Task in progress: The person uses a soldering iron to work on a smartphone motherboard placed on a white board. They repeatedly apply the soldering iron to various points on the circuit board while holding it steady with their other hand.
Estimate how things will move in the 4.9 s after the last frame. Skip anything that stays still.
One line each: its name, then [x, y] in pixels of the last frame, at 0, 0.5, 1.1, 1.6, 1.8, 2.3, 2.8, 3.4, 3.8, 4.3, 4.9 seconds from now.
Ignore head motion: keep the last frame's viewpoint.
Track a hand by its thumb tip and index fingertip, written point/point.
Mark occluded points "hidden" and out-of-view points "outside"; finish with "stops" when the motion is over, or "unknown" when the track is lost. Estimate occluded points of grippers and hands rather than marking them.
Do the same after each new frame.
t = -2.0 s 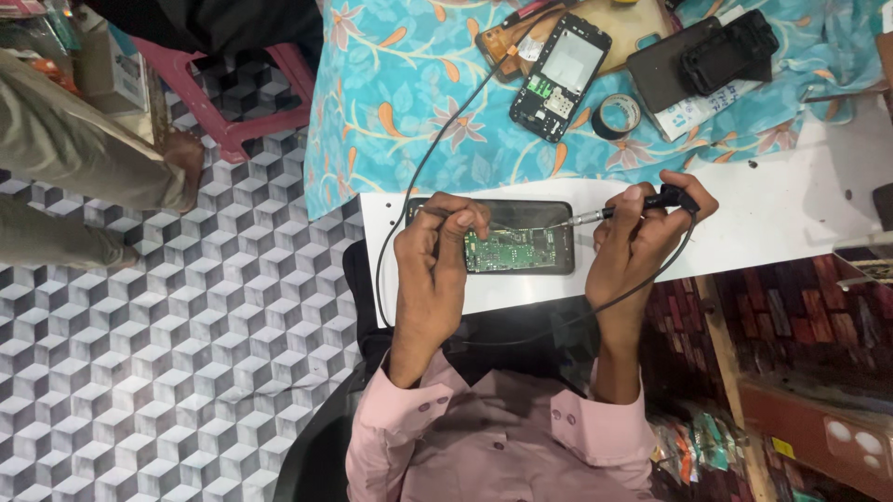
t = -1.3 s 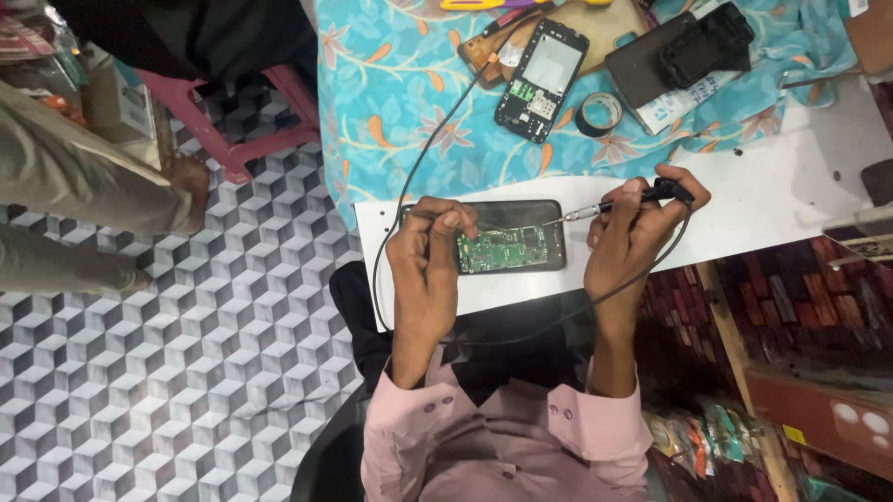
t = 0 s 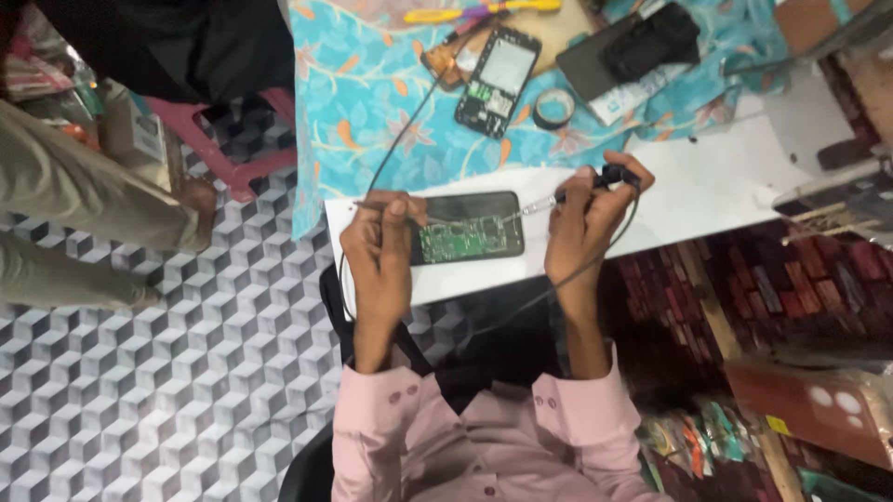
black-handled soldering iron: [569, 194] [562, 201] [552, 196] [543, 200] [560, 202] [547, 203] [544, 209] [541, 210] [541, 215] stops
left hand: [399, 203]/[416, 210] [403, 202]/[419, 216] [400, 202]/[417, 211] [402, 204]/[415, 208] [405, 210]/[418, 213] [402, 205]/[414, 211] [399, 204]/[415, 215] [396, 193]/[416, 218] [393, 191]/[422, 215] [396, 181]/[422, 195] [403, 201]/[378, 162]
right hand: [582, 177]/[597, 167] [574, 181]/[580, 193] [560, 176]/[554, 199] [551, 176]/[544, 205] [575, 186]/[561, 208] [560, 179]/[556, 199] [560, 184]/[563, 183] [558, 186]/[577, 172] stops

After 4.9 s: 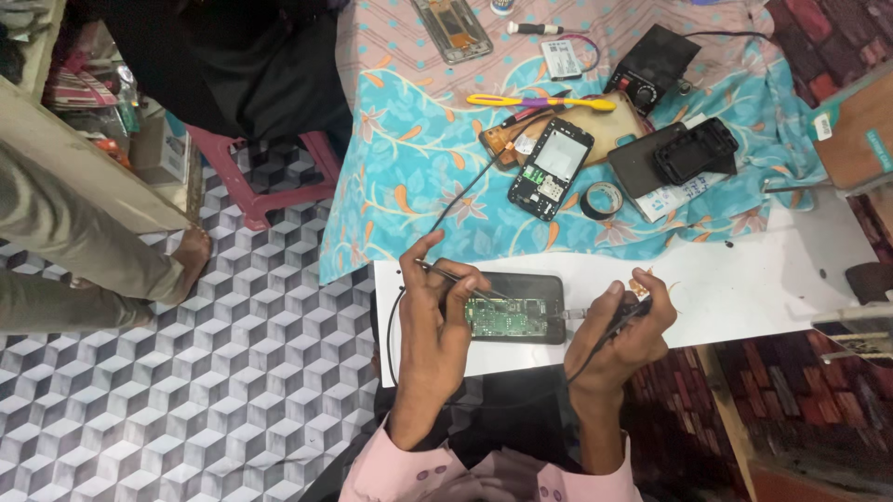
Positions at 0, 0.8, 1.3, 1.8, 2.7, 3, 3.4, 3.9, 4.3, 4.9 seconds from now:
black-handled soldering iron: [597, 312] [596, 312] [600, 302] [602, 303] [603, 305] [603, 304] [606, 306] [610, 299] [606, 298] [602, 299]
left hand: [463, 279]/[440, 237] [478, 278]/[488, 293] [478, 282]/[488, 299] [464, 280]/[476, 296] [471, 274]/[482, 296] [469, 276]/[484, 296] [472, 277]/[484, 296] stops

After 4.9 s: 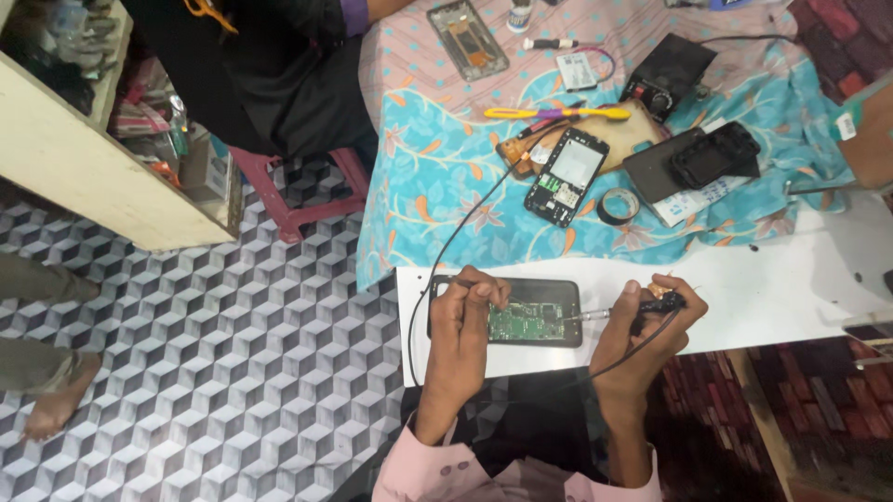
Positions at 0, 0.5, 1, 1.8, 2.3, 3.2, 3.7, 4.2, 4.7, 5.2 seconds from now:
right hand: [633, 287]/[660, 276] [635, 290]/[659, 278] [632, 290]/[655, 280] [633, 293]/[657, 281] [641, 292]/[664, 280] [638, 293]/[661, 281] [639, 294]/[660, 283] [636, 296]/[663, 284] [635, 301]/[660, 297] [636, 299]/[659, 287]

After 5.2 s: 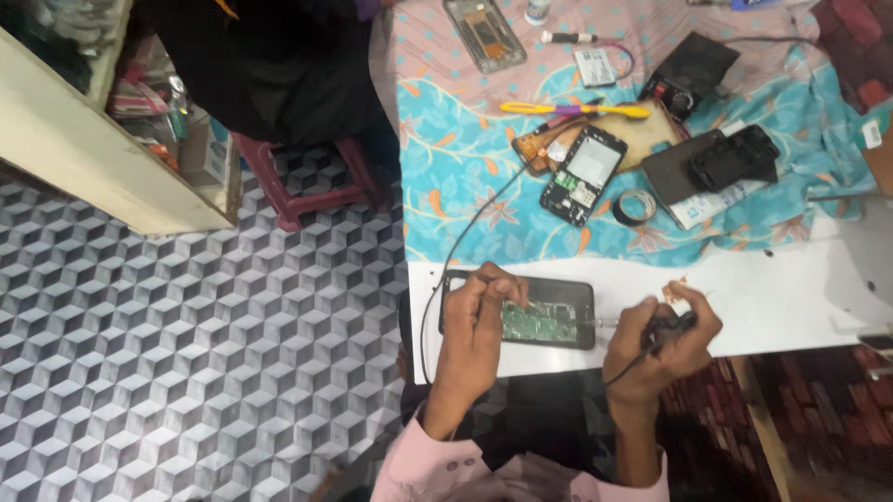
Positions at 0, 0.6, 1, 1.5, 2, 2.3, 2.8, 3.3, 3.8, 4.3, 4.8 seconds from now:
black-handled soldering iron: [636, 323] [630, 327] [629, 333] [651, 317] [633, 308] [621, 313] [623, 311] [613, 303] [615, 301] [616, 308] [619, 316]
right hand: [654, 294]/[679, 282] [645, 306]/[669, 302] [643, 313]/[669, 315] [656, 292]/[705, 287] [617, 285]/[685, 294] [606, 297]/[665, 284] [615, 291]/[641, 304] [615, 287]/[600, 299] [622, 289]/[629, 300] [614, 291]/[632, 294] [626, 300]/[614, 310]

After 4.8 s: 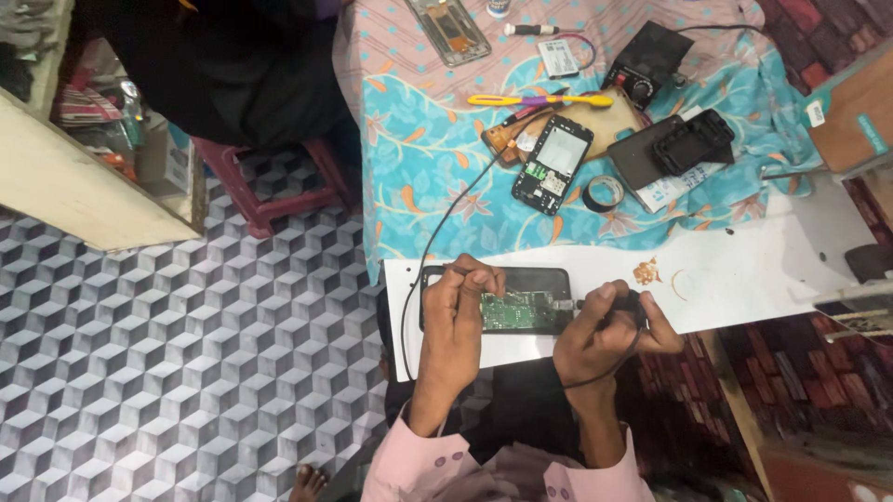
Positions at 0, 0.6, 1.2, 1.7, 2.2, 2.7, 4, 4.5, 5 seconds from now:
black-handled soldering iron: [594, 304] [591, 307] [596, 304] [591, 297] [589, 300] [593, 301] [605, 307] [605, 293] [614, 298]
right hand: [600, 288]/[589, 298] [597, 291]/[627, 301] [592, 289]/[628, 275] [582, 280]/[632, 262] [581, 290]/[634, 273] [587, 289]/[628, 274] [603, 287]/[640, 282] [600, 281]/[641, 265] [623, 285]/[656, 276]

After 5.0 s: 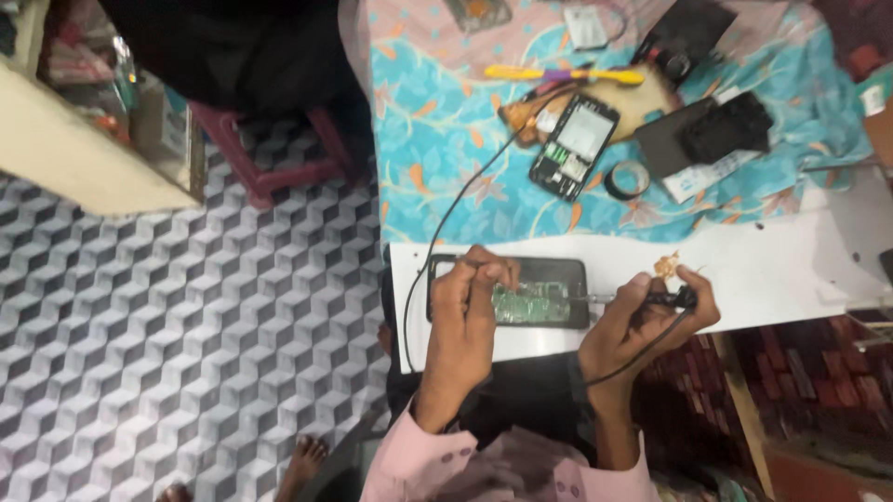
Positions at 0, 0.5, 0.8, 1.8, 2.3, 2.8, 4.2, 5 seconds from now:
right hand: [641, 284]/[679, 275] [644, 282]/[685, 273] [636, 283]/[681, 263] [616, 275]/[609, 295] [612, 273]/[608, 310] [621, 290]/[658, 285] [630, 291]/[605, 316] [624, 295]/[603, 321]

